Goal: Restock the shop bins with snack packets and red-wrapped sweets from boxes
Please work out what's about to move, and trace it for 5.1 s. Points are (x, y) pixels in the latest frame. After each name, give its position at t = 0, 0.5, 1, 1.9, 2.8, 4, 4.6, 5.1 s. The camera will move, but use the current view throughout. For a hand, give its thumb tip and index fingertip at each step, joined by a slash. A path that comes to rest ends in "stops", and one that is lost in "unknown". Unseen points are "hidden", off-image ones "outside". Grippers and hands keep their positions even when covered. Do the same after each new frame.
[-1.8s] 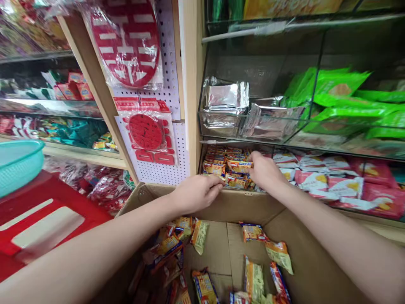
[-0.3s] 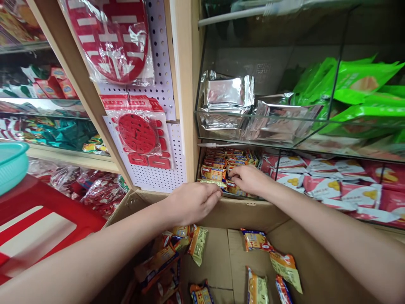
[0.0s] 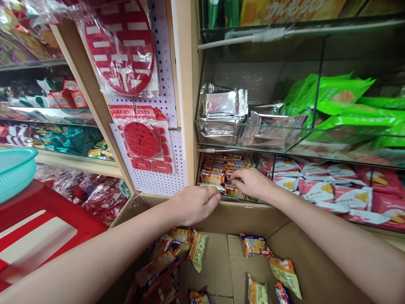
orange and blue snack packet: hidden hidden hidden hidden hidden (243, 194) (244, 211) (243, 192)
left hand: (222, 196)/(216, 202) (221, 197)/(215, 200) (227, 194)/(222, 196) (220, 187)/(217, 184) (222, 185)/(220, 190) (238, 193)/(237, 179) (233, 226)/(242, 203) (244, 210)/(238, 186)
right hand: (235, 180)/(229, 181) (217, 181)/(219, 185) (219, 174)/(221, 175) (235, 184)/(231, 184) outside/(241, 299) (261, 183)/(252, 190) (258, 189)/(248, 190) (251, 197)/(255, 187)

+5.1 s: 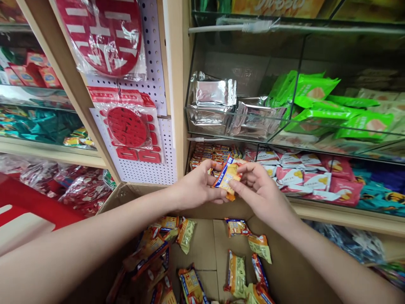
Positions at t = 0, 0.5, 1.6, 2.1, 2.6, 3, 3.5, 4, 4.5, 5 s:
orange and blue snack packet: (228, 177) hidden (239, 166) (239, 166) (239, 166) hidden hidden hidden hidden hidden
orange and blue snack packet: (236, 274) (236, 274) (236, 274) (223, 266) (209, 258) (224, 179) (225, 178) (211, 165) (215, 170) (213, 199)
left hand: (229, 192)/(225, 172) (210, 182)/(219, 184) (208, 182)/(217, 184) (210, 184)/(218, 185) (213, 183)/(216, 184) (221, 185)/(219, 170) (223, 175)/(228, 168) (209, 159)/(206, 145) (207, 154)/(211, 152) (228, 188)/(225, 167)
right hand: (235, 181)/(239, 172) (235, 164)/(235, 162) (241, 189)/(233, 193) (233, 279)/(225, 271) (219, 262)/(219, 261) (229, 176)/(229, 180) (237, 174)/(231, 167) (234, 180)/(234, 164) (229, 181)/(234, 174) (228, 181)/(226, 185)

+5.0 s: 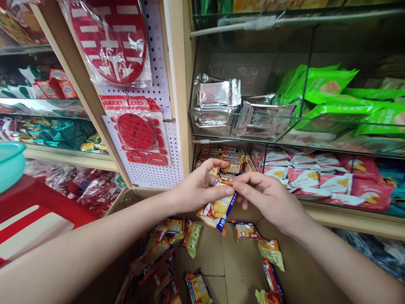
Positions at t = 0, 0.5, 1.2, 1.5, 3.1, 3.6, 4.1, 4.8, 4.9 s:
orange and blue snack packet: (219, 203) (227, 185) (247, 157) hidden hidden hidden hidden hidden hidden
orange and blue snack packet: hidden hidden hidden hidden hidden hidden (225, 197) (230, 184) (231, 186)
left hand: (235, 191)/(231, 169) (226, 196)/(225, 167) (220, 186)/(223, 182) (219, 187)/(222, 184) (222, 189)/(220, 196) (222, 189)/(219, 197) (229, 182)/(229, 175) (227, 168)/(224, 168) (228, 176)/(223, 165)
right hand: (234, 184)/(233, 188) (244, 174)/(245, 170) (247, 159)/(252, 157) (244, 159)/(246, 159) outside unknown

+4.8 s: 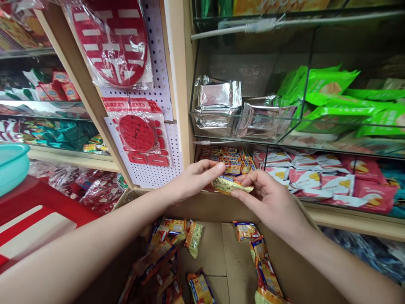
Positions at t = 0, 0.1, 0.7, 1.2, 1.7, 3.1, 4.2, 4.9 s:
orange and blue snack packet: (230, 185) (231, 187) (231, 180) (233, 175) (227, 188) (224, 168) (229, 169) hidden
orange and blue snack packet: (270, 296) (270, 296) (270, 296) (270, 296) (270, 296) hidden hidden (229, 189)
left hand: (227, 169)/(225, 169) (228, 177)/(223, 166) (225, 180)/(221, 161) (221, 174)/(220, 156) (229, 187)/(226, 167) (223, 202)/(228, 192) (223, 205)/(231, 192) (229, 186)/(227, 170)
right hand: (235, 191)/(241, 186) (236, 194)/(242, 189) (236, 190)/(242, 173) (257, 168)/(260, 163) (243, 179)/(243, 167) (226, 167)/(222, 165) unknown

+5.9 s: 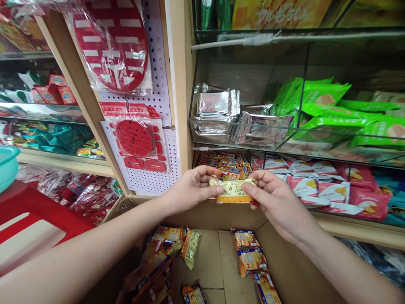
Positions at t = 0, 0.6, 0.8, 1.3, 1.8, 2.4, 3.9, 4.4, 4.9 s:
orange and blue snack packet: (233, 191) (237, 185) (237, 179) (222, 189) (252, 168) (223, 178) (229, 178) stops
left hand: (227, 190)/(221, 177) (225, 182)/(212, 176) (221, 171)/(216, 167) (224, 194)/(219, 161) (222, 207)/(220, 202) (209, 216)/(209, 215) (215, 212)/(206, 200) (216, 210)/(209, 199) (222, 213)/(215, 196)
right hand: (244, 184)/(248, 182) (251, 179)/(255, 182) (249, 191)/(251, 192) (240, 204)/(235, 196) (260, 169)/(259, 153) (230, 178)/(230, 172) (221, 291)/(226, 291) unknown

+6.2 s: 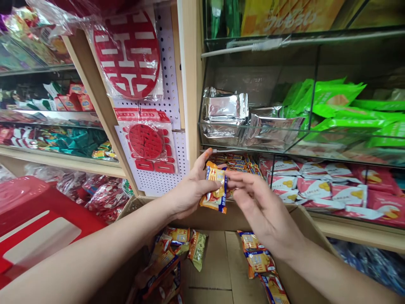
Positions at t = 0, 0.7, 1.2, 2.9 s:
orange and blue snack packet: (215, 187) (225, 177) (244, 182) (239, 189)
left hand: (226, 183)/(215, 149) (230, 184)/(222, 154) (228, 194)/(216, 203) (228, 197)/(219, 207)
right hand: (235, 196)/(230, 176) (237, 180)/(234, 167) (251, 184)/(249, 179) outside

